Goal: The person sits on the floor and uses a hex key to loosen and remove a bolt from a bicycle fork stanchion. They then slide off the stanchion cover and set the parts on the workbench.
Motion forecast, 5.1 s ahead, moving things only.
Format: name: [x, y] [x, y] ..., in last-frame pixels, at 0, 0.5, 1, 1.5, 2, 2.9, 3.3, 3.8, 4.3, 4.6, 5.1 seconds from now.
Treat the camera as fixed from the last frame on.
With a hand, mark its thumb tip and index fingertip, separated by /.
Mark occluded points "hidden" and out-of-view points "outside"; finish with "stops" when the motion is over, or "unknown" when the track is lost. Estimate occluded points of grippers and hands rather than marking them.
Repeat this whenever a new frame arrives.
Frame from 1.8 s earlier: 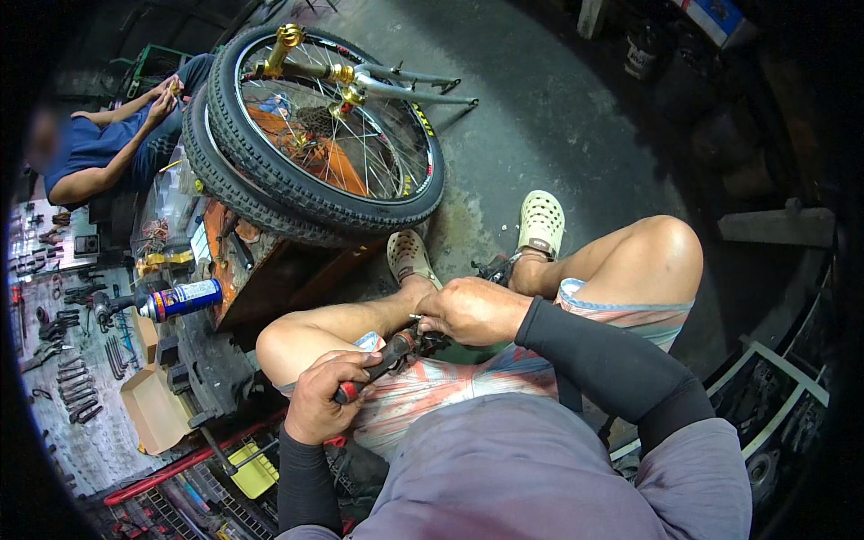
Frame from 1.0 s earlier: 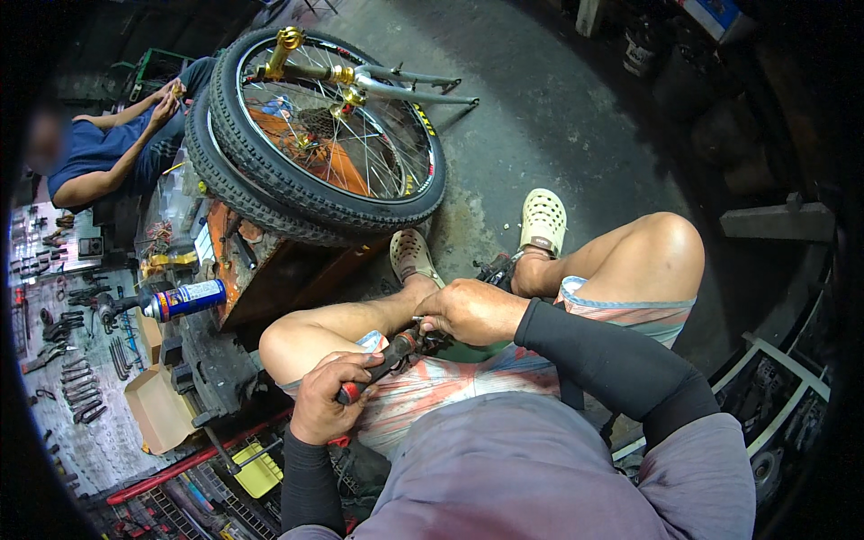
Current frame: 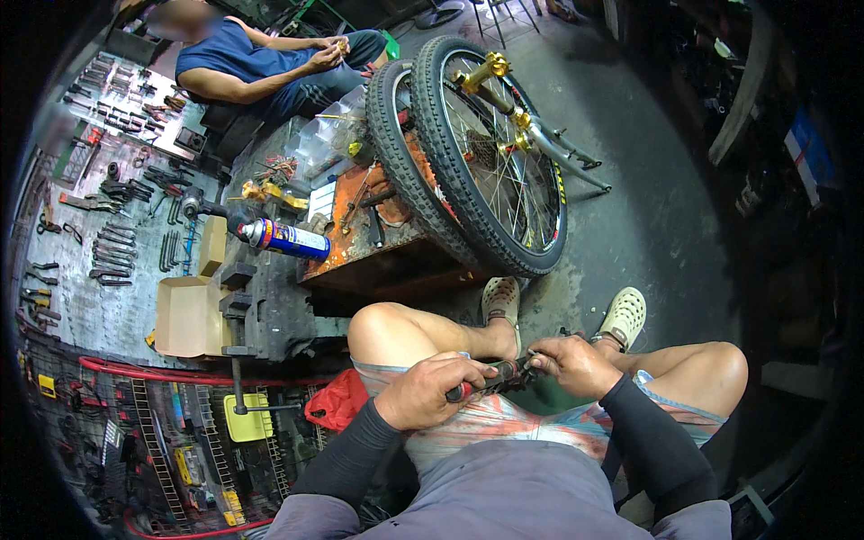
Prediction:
black bicycle handlebar with grips and brake levers: [524, 366] [524, 366] [527, 361] [523, 368] [521, 358] [531, 337] [527, 326] stops
small silver hex key tool: [532, 355] [526, 353] [527, 343] [523, 358] [515, 346] [519, 320] [521, 312] [523, 312] stops
left hand: [467, 398]/[477, 386] [468, 394]/[475, 386] [470, 387]/[476, 376] [466, 401]/[468, 386] [471, 371]/[454, 357] [483, 335]/[459, 323] [485, 321]/[458, 311] [489, 319]/[461, 309] unknown
right hand: [532, 360]/[528, 354] [526, 360]/[532, 358] [525, 349]/[535, 352] [520, 362]/[529, 363] [511, 349]/[520, 353] [519, 325]/[524, 327] [528, 311]/[529, 314] [532, 310]/[525, 303] stops

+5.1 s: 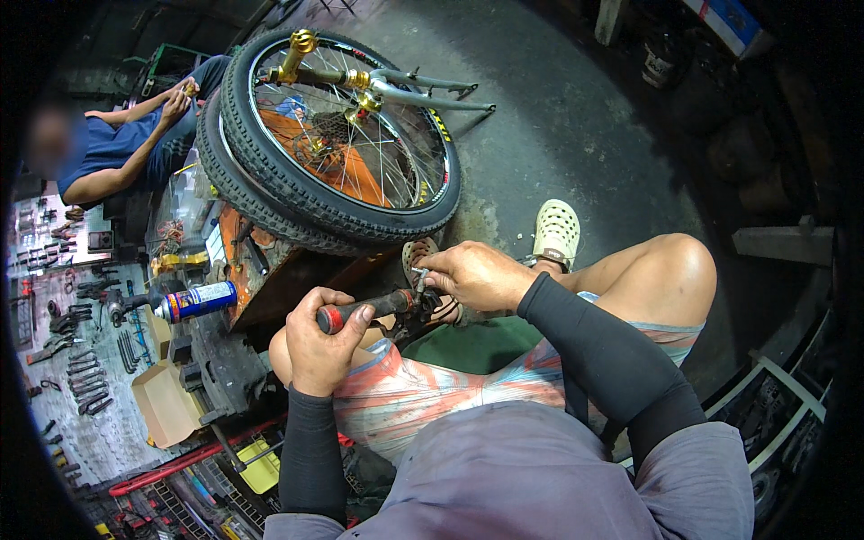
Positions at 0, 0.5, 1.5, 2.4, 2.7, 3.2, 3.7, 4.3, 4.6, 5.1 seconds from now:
black bicycle handlebar with grips and brake levers: [425, 296] [425, 295] [426, 290] [427, 294] [425, 291] [424, 290] [424, 291] [422, 291] [424, 289] [439, 283]
small silver hex key tool: [421, 278] [421, 277] [421, 272] [416, 277] [415, 272] [414, 271] [415, 271] [415, 270] [415, 266] [456, 233]
left hand: [371, 308]/[347, 307] [370, 305]/[347, 305] [368, 298]/[345, 296] [365, 302]/[342, 301] [361, 300]/[341, 296] [360, 299]/[338, 295] [363, 296]/[340, 295] [365, 296]/[339, 292] [367, 296]/[342, 291] [369, 281]/[350, 281]
right hand: [426, 281]/[422, 269] [427, 280]/[419, 263] [426, 277]/[415, 257] [426, 282]/[414, 261] [425, 278]/[411, 256] [426, 279]/[413, 256] [427, 279]/[414, 254] [426, 280]/[413, 253] [417, 274]/[413, 257] [437, 241]/[452, 244]

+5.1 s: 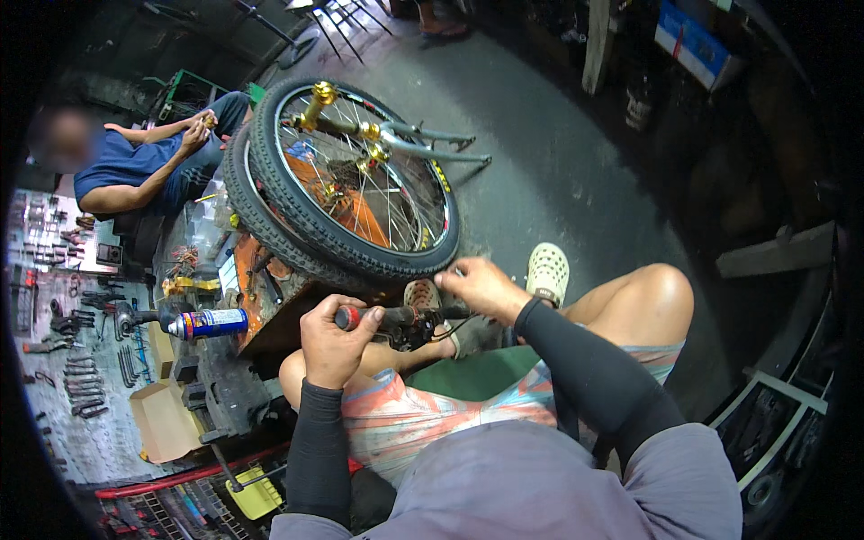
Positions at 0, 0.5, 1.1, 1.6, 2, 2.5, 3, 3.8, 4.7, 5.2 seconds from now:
black bicycle handlebar with grips and brake levers: [440, 313] [429, 243] [553, 196] [521, 195] [534, 249] [542, 241] [546, 230] [530, 261] stops
small silver hex key tool: [455, 271] [527, 269] hidden hidden hidden hidden hidden [519, 312] [519, 316] [516, 320]
left hand: [379, 309]/[362, 309] [309, 334]/[280, 328] [484, 416]/[474, 392] [483, 372]/[478, 347] [455, 371]/[460, 356] [454, 362]/[451, 351] [431, 313]/[435, 296] [455, 342]/[427, 312] [448, 307]/[437, 287] [439, 301]/[415, 283]
right hand: [438, 278]/[452, 282] [519, 251]/[519, 265] [509, 278]/[511, 215] [490, 288]/[484, 229] [525, 245]/[518, 253] [535, 235]/[524, 240] [529, 240]/[523, 217] [530, 250]/[521, 233] [531, 254]/[523, 243] [524, 259]/[515, 242]

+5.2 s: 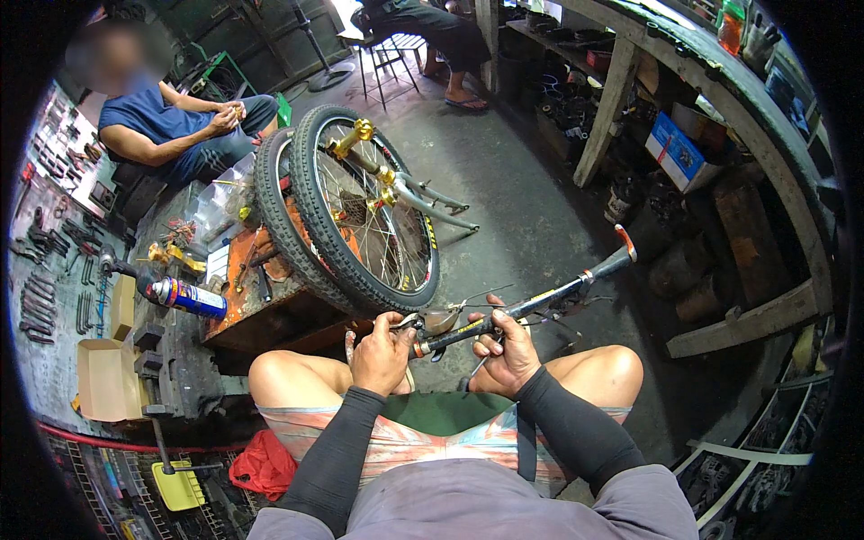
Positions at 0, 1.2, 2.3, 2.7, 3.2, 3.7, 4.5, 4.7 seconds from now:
left hand: [416, 334]/[397, 315] [439, 360]/[421, 311] [442, 354]/[414, 328] [441, 354]/[413, 335] [444, 357]/[417, 331] [433, 343]/[423, 340] [448, 371]/[427, 323] [441, 368]/[425, 320]

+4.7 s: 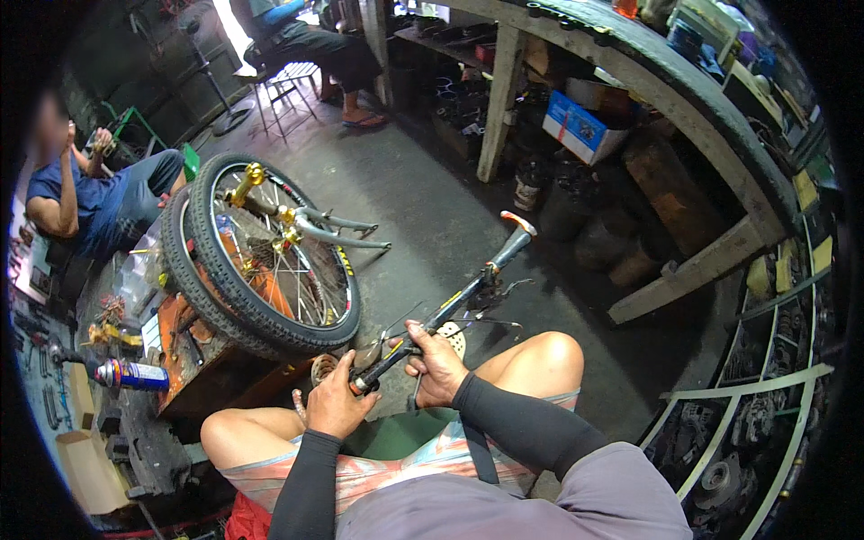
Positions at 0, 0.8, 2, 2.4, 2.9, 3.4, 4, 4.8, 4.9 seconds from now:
black bicycle handlebar with grips and brake levers: [427, 328] [425, 328] [425, 288] [414, 292] [440, 315] [436, 319] [426, 315] [424, 321] [426, 322]
small silver hex key tool: [417, 383] [419, 384] [460, 301] [481, 293] [476, 321] [482, 311] [489, 299] [481, 304] [481, 307]
left hand: [377, 395]/[349, 351] [377, 400]/[350, 355] [376, 387]/[338, 352] [378, 392]/[339, 352] [390, 403]/[351, 358] [386, 407]/[356, 365] [370, 393]/[326, 345] [374, 401]/[340, 356] [373, 406]/[342, 361]
right hand: [412, 326]/[404, 325] [407, 325]/[401, 335] [464, 255]/[463, 266] [485, 269]/[471, 261] [478, 263]/[463, 268] [471, 264]/[467, 270] [496, 265]/[484, 265] [479, 274]/[471, 272] [479, 275]/[470, 270]

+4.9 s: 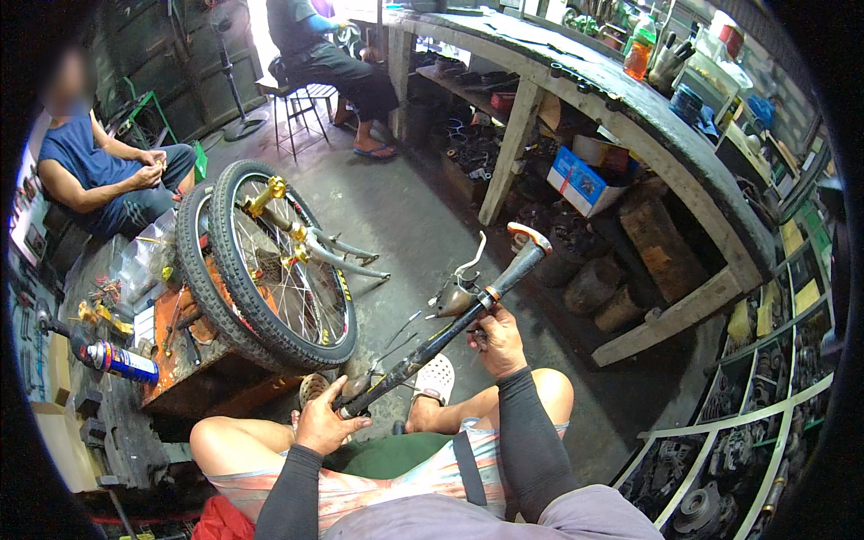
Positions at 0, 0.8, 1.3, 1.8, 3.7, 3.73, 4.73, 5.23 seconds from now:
black bicycle handlebar with grips and brake levers: [427, 350] [413, 345] [412, 349] [421, 347] [406, 333] [406, 331] [359, 327] [363, 329]
small silver hex key tool: [479, 339] hidden hidden hidden hidden hidden [396, 354] [402, 353]
left hand: [369, 425]/[340, 380] [358, 410]/[323, 365] [356, 416]/[321, 372] [364, 416]/[327, 372] [371, 419]/[361, 396] [371, 418]/[362, 396] [336, 407]/[371, 424] [337, 406]/[382, 432]
right hand: [480, 310]/[472, 305] [462, 316]/[458, 323] [455, 320]/[449, 324] [457, 323]/[452, 319] [433, 335]/[435, 325] [433, 334]/[435, 324] [398, 366]/[394, 321] [401, 368]/[396, 321]

